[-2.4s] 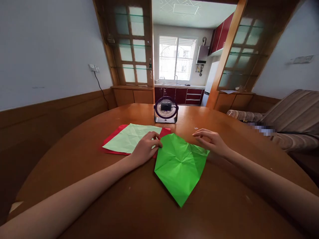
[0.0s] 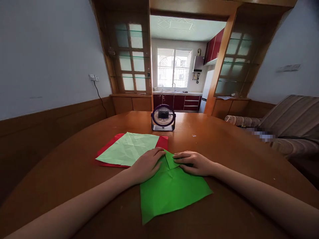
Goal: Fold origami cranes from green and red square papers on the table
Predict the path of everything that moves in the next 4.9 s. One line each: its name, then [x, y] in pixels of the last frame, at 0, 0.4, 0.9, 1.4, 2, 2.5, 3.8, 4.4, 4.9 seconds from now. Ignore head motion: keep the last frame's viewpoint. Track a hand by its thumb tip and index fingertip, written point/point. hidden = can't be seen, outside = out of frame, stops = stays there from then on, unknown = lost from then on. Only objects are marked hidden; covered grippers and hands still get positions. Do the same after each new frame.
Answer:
bright green origami paper: [172, 185] [173, 186] [172, 186] [173, 186] [174, 184] [174, 190] [167, 153] [169, 166] [169, 167]
left hand: [162, 162]/[167, 156] [166, 166]/[172, 158] [166, 166]/[172, 158] [168, 173]/[175, 161] [168, 177]/[177, 167] [164, 166]/[168, 157] [156, 159]/[156, 155] [162, 169]/[164, 158] [168, 169]/[165, 150]
right hand: [182, 168]/[173, 164] [182, 170]/[173, 165] [184, 171]/[176, 168] [194, 171]/[191, 173] [194, 165]/[202, 171] [191, 162]/[194, 167] [172, 163]/[170, 152] [172, 169]/[169, 162] [169, 167]/[168, 151]

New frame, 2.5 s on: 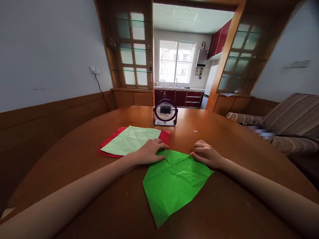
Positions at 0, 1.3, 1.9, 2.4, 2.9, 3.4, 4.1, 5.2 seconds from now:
bright green origami paper: [175, 180] [169, 146] [170, 158] [171, 159] [173, 157] [171, 158] [170, 154] [171, 151]
left hand: [166, 157]/[169, 149] [158, 150]/[158, 147] [164, 161]/[166, 150] [170, 161]/[167, 144] [169, 157]/[164, 141] [164, 161]/[167, 160] [159, 167]/[165, 165] [160, 164]/[163, 164]
right hand: [192, 154]/[194, 159] [174, 155]/[171, 145] [173, 161]/[170, 154] [170, 159]/[169, 144] [171, 156]/[170, 144] [178, 157]/[174, 157] [188, 163]/[181, 162] [187, 165]/[178, 161]

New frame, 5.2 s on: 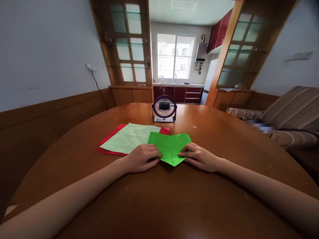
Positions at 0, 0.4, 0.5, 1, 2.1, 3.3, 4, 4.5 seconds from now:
left hand: [159, 160]/[162, 160] [159, 152]/[158, 154] [158, 151]/[157, 152] [157, 149]/[155, 145] [179, 162]/[180, 149] [154, 163]/[161, 152] [144, 149]/[145, 157] [163, 157]/[168, 153]
right hand: [185, 160]/[177, 157] [185, 157]/[183, 158] [185, 153]/[186, 157] [185, 149]/[184, 143] [187, 151]/[183, 150] [175, 161]/[167, 156] [196, 153]/[199, 159] [191, 158]/[192, 162]

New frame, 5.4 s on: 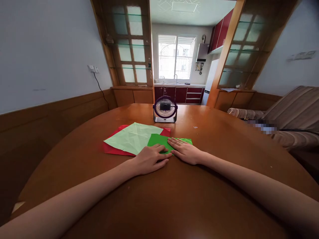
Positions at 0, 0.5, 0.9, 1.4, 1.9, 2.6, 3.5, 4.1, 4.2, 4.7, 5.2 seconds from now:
left hand: [167, 161]/[173, 157] [170, 166]/[174, 156] [166, 163]/[171, 157] [162, 161]/[168, 157] [159, 158]/[162, 159] [149, 151]/[143, 162] [160, 148]/[164, 140] [163, 153]/[163, 142] [163, 153]/[161, 141] [169, 163]/[173, 155] [168, 162]/[172, 156]
right hand: [170, 151]/[167, 141] [174, 149]/[170, 140] [176, 152]/[170, 147] [180, 157]/[168, 157] [183, 158]/[172, 159] [196, 161]/[188, 163] [179, 154]/[172, 141] [177, 162]/[171, 145] [177, 161]/[171, 145] [178, 162]/[171, 145] [181, 165]/[172, 152]

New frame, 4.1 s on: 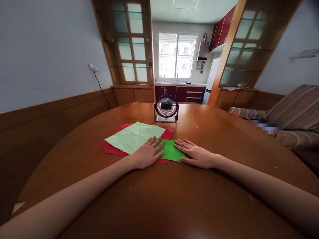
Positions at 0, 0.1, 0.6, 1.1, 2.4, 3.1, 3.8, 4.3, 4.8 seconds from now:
left hand: [165, 153]/[164, 141] [165, 153]/[162, 140] [172, 164]/[176, 155] [170, 162]/[174, 156] [175, 156]/[179, 147] [171, 160]/[177, 156] [168, 161]/[177, 149] [173, 161]/[179, 152] [174, 162]/[180, 152]
right hand: [180, 162]/[173, 145] [180, 162]/[173, 144] [180, 162]/[174, 145] [183, 165]/[175, 152] [195, 169]/[180, 164] [189, 156]/[187, 159] [183, 149]/[178, 144] [184, 150]/[177, 147] [184, 150]/[177, 147]

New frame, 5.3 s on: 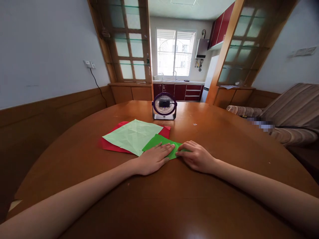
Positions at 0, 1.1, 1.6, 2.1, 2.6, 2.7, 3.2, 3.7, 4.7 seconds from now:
bright green origami paper: [164, 147] [166, 148] [167, 148] [167, 147] [169, 148] [169, 148] [168, 148] [169, 145] [173, 157]
left hand: [172, 159]/[176, 147] [171, 159]/[176, 148] [170, 159]/[177, 149] [176, 157]/[181, 154] [169, 160]/[177, 144] [168, 161]/[177, 144] [175, 161]/[176, 154] [169, 157]/[174, 154] [159, 152]/[165, 157]
right hand: [183, 156]/[174, 155] [198, 156]/[195, 158] [203, 147]/[203, 152] [194, 160]/[186, 158] [202, 155]/[196, 157] [202, 155]/[196, 157] [203, 150]/[205, 155] [201, 151]/[203, 156] [174, 146]/[175, 141]

